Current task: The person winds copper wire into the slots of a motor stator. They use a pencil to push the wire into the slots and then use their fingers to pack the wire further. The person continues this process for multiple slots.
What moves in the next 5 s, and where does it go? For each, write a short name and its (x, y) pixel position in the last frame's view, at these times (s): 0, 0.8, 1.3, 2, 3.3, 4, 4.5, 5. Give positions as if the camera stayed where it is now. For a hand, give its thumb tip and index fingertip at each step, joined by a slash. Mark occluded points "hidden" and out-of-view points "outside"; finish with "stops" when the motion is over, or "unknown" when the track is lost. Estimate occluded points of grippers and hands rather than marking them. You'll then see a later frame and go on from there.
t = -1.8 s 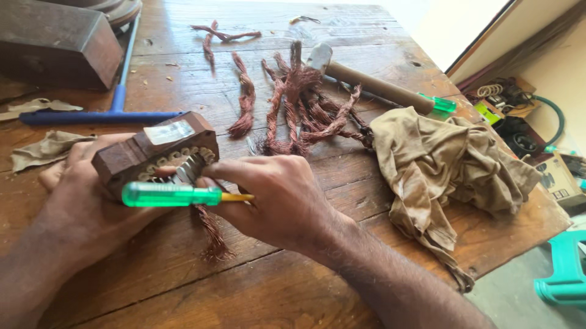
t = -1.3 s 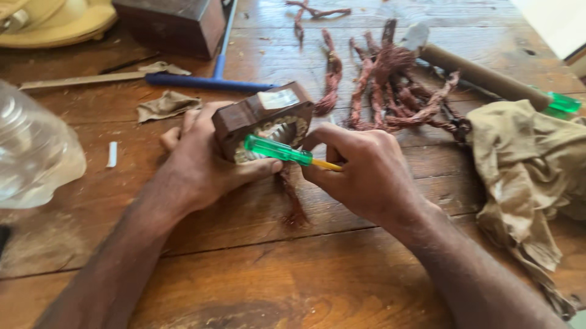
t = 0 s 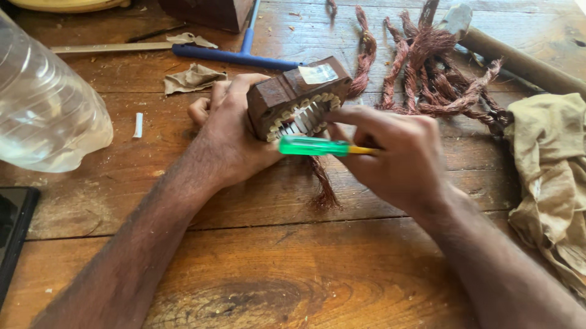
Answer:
brown motor stator: (299, 101) (297, 100) (299, 100) (298, 101) (283, 104) (292, 100) stops
green-handled yellow screwdriver: (346, 149) (439, 146) (421, 151) (460, 100) (331, 146) (353, 137) (356, 141) (363, 134)
left hand: (303, 154)/(276, 89) (304, 153)/(290, 99) (304, 152)/(292, 99) (304, 153)/(291, 98) (298, 140)/(285, 97) (300, 130)/(291, 119) (294, 127)/(288, 117) (298, 123)/(281, 101)
right hand: (334, 131)/(333, 120) (408, 104)/(362, 130) (378, 110)/(348, 124) (444, 65)/(388, 120) (323, 162)/(314, 150) (331, 147)/(304, 133) (327, 157)/(307, 138) (340, 146)/(331, 138)

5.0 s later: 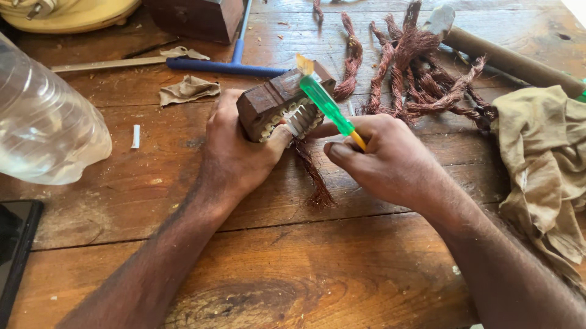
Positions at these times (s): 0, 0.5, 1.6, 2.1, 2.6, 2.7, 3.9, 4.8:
green-handled yellow screwdriver: (352, 133) (379, 97) (389, 131) (353, 176) (380, 145) (379, 144) (411, 143) (369, 121)
left hand: (288, 127)/(272, 106) (285, 128)/(276, 106) (286, 127)/(281, 117) (287, 125)/(278, 120) (287, 129)/(278, 119) (287, 128)/(279, 117) (297, 133)/(277, 106) (283, 132)/(282, 128)
right hand: (329, 146)/(322, 139) (364, 96)/(349, 132) (345, 112)/(337, 133) (321, 141)/(330, 160) (342, 114)/(333, 135) (342, 114)/(333, 135) (383, 99)/(360, 118) (358, 127)/(368, 85)

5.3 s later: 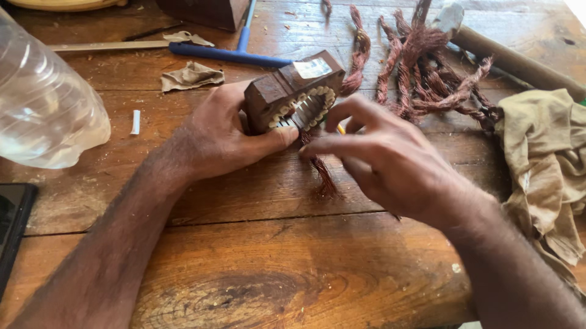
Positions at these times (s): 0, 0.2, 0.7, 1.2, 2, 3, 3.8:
twisted copper wire bundle with frayed end: (320, 168) (313, 160) (297, 159) (308, 176) (309, 151) (312, 168) (312, 168)
tangled bunch of copper wire bundles: (427, 69) (427, 69) (427, 69) (427, 69) (427, 69) (427, 69) (458, 67)
left hand: (290, 140)/(286, 111) (285, 139)/(278, 121) (285, 139)/(279, 120) (285, 141)/(283, 119) (300, 123)/(288, 103) (270, 73)/(250, 23) (268, 68)/(261, 47)
right hand: (339, 153)/(310, 153) (338, 180)/(305, 182) (307, 163)/(297, 152) (319, 181)/(304, 171) (301, 160)/(310, 140) (384, 90)/(389, 76) (571, 39)/(534, 44)

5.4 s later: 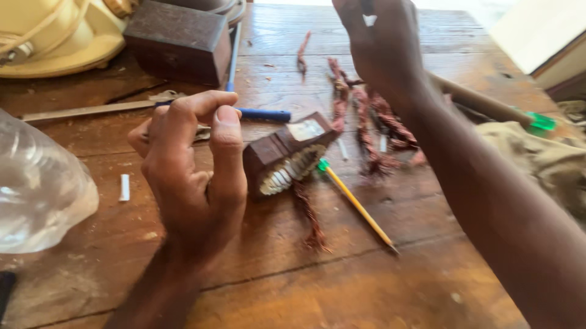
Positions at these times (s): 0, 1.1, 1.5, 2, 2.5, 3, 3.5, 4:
thin twisted copper wire bundle: hidden (343, 161) (333, 160) (342, 169) (325, 151) (325, 167) (324, 155) (322, 155)
left hand: (231, 112)/(233, 100) (330, 174)/(324, 166) (327, 171)/(312, 150) (340, 186)/(327, 170) (335, 179)/(326, 170) (320, 172)/(303, 159) (317, 172)/(301, 157) (319, 147)/(305, 153)
right hand: outside (343, 170)/(340, 156) (344, 182)/(338, 160) (336, 177)/(344, 161) (348, 184)/(327, 172) (328, 185)/(331, 173) (329, 179)/(323, 169) (335, 171)/(334, 179)

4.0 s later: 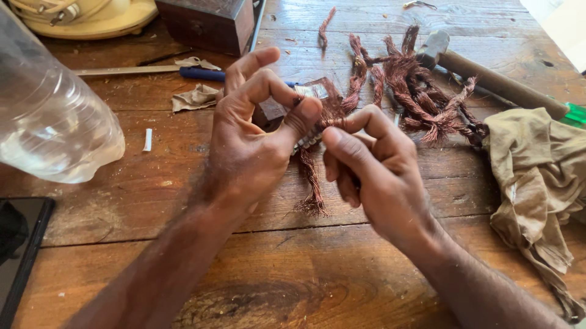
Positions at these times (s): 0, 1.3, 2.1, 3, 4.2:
brown motor stator: (300, 111) (300, 111) (300, 111) (290, 123) (286, 122)
twisted copper wire bundle with frayed end: (312, 181) (312, 181) (312, 181) hidden (308, 148)
thin twisted copper wire bundle: (327, 121) (331, 124) (319, 138) (305, 138) (304, 129)
left hand: (322, 109)/(308, 114) (315, 132)/(314, 124) (260, 82)/(266, 119) (282, 146)/(284, 124) (277, 149)/(282, 119)
right hand: (336, 134)/(335, 143) (338, 142)/(339, 135) (331, 160)/(337, 151) (310, 150)/(313, 139) (317, 137)/(321, 135)

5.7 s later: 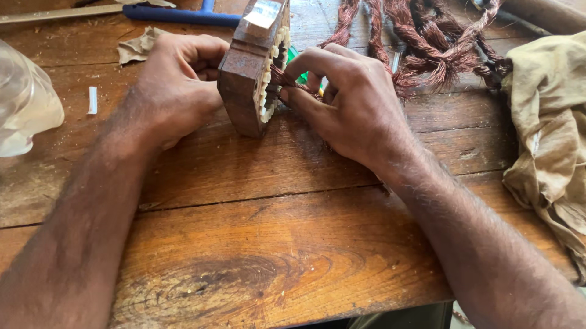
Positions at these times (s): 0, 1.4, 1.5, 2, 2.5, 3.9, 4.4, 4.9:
twisted copper wire bundle with frayed end: hidden hidden hidden hidden hidden (314, 112) (324, 112) (293, 102)
thin twisted copper wire bundle: (279, 77) (279, 72) (280, 72) (278, 72) (270, 80) (298, 56) (298, 60) (284, 71)
left hand: (249, 94)/(253, 65) (252, 92)/(254, 70) (256, 88)/(251, 79) (259, 83)/(260, 61) (233, 105)/(243, 70) (238, 83)/(239, 53) (251, 40)/(265, 13) (212, 11)/(256, 20)
right hand: (288, 90)/(291, 82) (288, 88)/(292, 76) (289, 89)/(293, 75) (290, 92)/(289, 73) (283, 95)/(282, 84) (319, 61)/(321, 58) (313, 69)/(316, 60) (297, 89)/(303, 80)

